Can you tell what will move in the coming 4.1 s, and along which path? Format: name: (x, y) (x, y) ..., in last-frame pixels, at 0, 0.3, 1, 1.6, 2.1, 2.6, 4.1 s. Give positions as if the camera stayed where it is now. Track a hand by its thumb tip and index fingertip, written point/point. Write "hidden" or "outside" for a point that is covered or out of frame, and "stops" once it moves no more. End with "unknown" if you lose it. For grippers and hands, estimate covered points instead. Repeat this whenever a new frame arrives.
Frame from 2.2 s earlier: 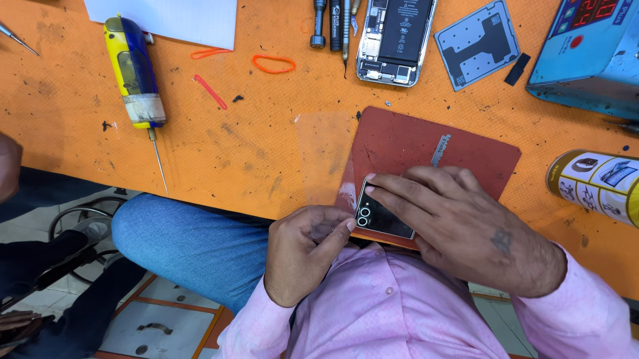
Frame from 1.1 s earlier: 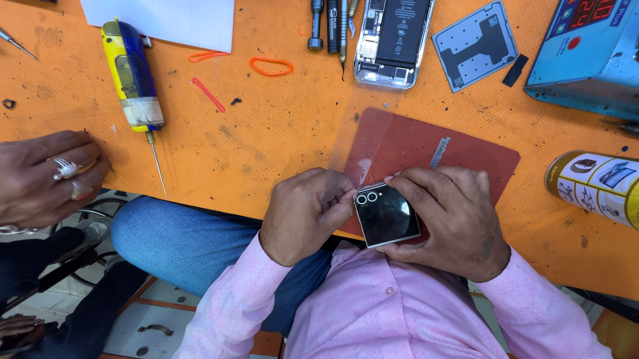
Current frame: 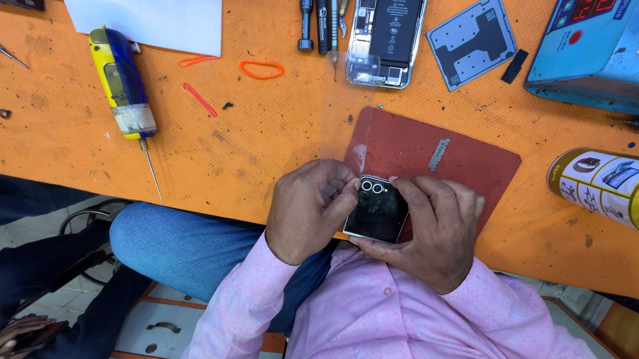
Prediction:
clear plastic film sheet: (347, 122) (344, 124) (335, 134) (317, 144) (396, 220) (372, 233) (333, 184)
left hand: (354, 186)/(349, 181) (352, 188)/(347, 184) (358, 191)/(349, 188) (356, 195)/(349, 193) (349, 210)/(342, 211) (345, 227)/(337, 227) (342, 212)/(336, 206)
right hand: (357, 240)/(396, 183) (358, 240)/(397, 184) (356, 235)/(398, 184) (355, 237)/(398, 185) (357, 235)/(400, 186) (354, 232)/(399, 184) (379, 261)/(369, 186)

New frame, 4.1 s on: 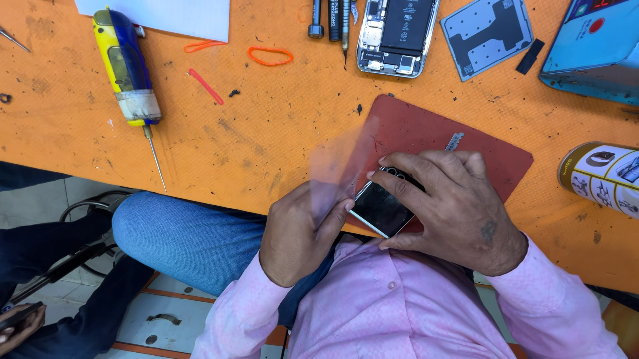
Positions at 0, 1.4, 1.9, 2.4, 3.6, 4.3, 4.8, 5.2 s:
clear plastic film sheet: (339, 175) (325, 172) (266, 152) (336, 169) (408, 209) (296, 99) stops
thin metal razor blade: (452, 146) (452, 146) (452, 146) (452, 146) (452, 146) (455, 152) (454, 171) (385, 220)
left hand: (348, 203)/(342, 197) (345, 203)/(342, 193) (315, 203)/(307, 188) (349, 207)/(345, 198) (363, 203)/(353, 199) (325, 165)/(262, 120) (358, 207)/(345, 194) (385, 244)/(389, 226)
right hand: (385, 253)/(377, 177) (393, 243)/(382, 170) (393, 250)/(374, 184) (363, 218)/(402, 166) (372, 222)/(413, 175) (449, 174)/(474, 133) (470, 171)/(484, 168) (404, 221)/(411, 216)

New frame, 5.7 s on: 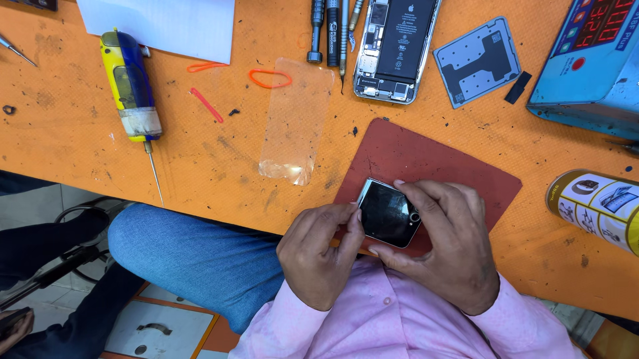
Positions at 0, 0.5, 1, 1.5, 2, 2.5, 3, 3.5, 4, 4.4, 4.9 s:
black folded flip phone: (387, 213) (387, 212) (385, 212) (388, 213) (398, 205) (397, 213) stops
thin metal razor blade: (374, 228) (368, 214) (361, 201) (367, 202) (373, 197) (379, 192) (373, 198) (369, 201) (374, 195) stops
left hand: (357, 215)/(350, 210) (362, 215)/(356, 208) (359, 211)/(351, 194) (359, 215)/(356, 205) (377, 223)/(374, 206) (367, 203)/(369, 194) (363, 210)/(369, 192) (360, 210)/(364, 195) (363, 219)/(367, 197) stops
right hand: (374, 248)/(398, 183) (373, 244)/(395, 180) (372, 237)/(390, 181) (368, 236)/(395, 187) (366, 225)/(414, 185) (379, 228)/(404, 183) (374, 234)/(385, 187) (375, 235)/(383, 190) (373, 238)/(404, 182) (376, 237)/(383, 186) (373, 236)/(380, 191)

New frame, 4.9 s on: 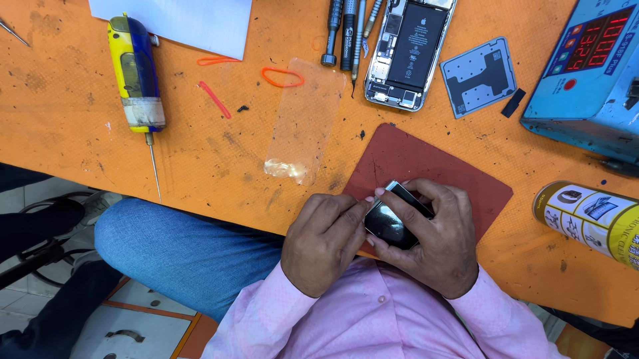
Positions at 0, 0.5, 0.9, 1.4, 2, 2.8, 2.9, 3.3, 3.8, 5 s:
thin metal razor blade: (376, 198) (378, 197) hidden hidden hidden (388, 188) (388, 188) (386, 191) hidden (364, 211)
left hand: (361, 225)/(369, 199) (363, 227)/(368, 201) (370, 210)/(369, 195) (379, 209)/(379, 197) (386, 209)/(391, 194) (379, 200)/(384, 181) (379, 199)/(386, 180) (378, 200)/(385, 182) (380, 216)/(391, 190) (354, 217)/(362, 202)
right hand: (369, 238)/(379, 194) (370, 237)/(398, 188) (371, 238)/(407, 192) (375, 236)/(414, 193) stops

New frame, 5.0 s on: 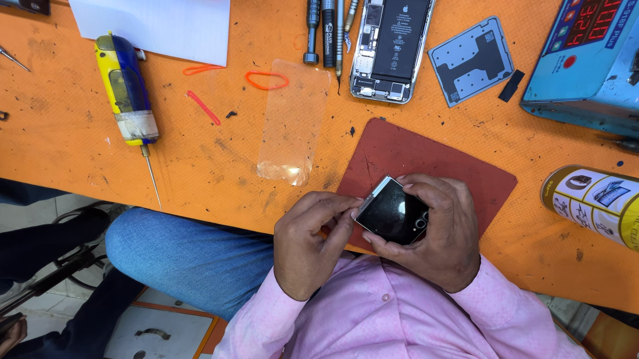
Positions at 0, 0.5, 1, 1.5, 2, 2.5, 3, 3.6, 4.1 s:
left hand: (350, 214)/(356, 199) (352, 216)/(357, 200) (359, 224)/(362, 202) (361, 221)/(357, 205) (365, 220)/(369, 206) (364, 208)/(369, 191) (342, 194)/(332, 176) (305, 173)/(267, 130) (307, 170)/(258, 119)
right hand: (367, 235)/(408, 187) (367, 236)/(409, 187) (368, 233)/(409, 186) (369, 234)/(407, 187) (373, 232)/(407, 185) (368, 236)/(387, 188) (368, 235)/(376, 192) stops

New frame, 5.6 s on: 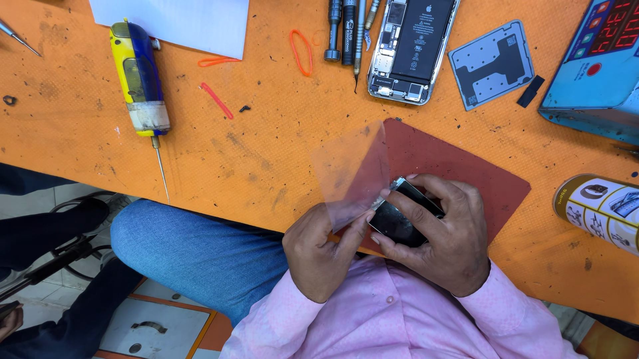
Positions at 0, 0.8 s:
clear plastic film sheet: (351, 175) (324, 175)

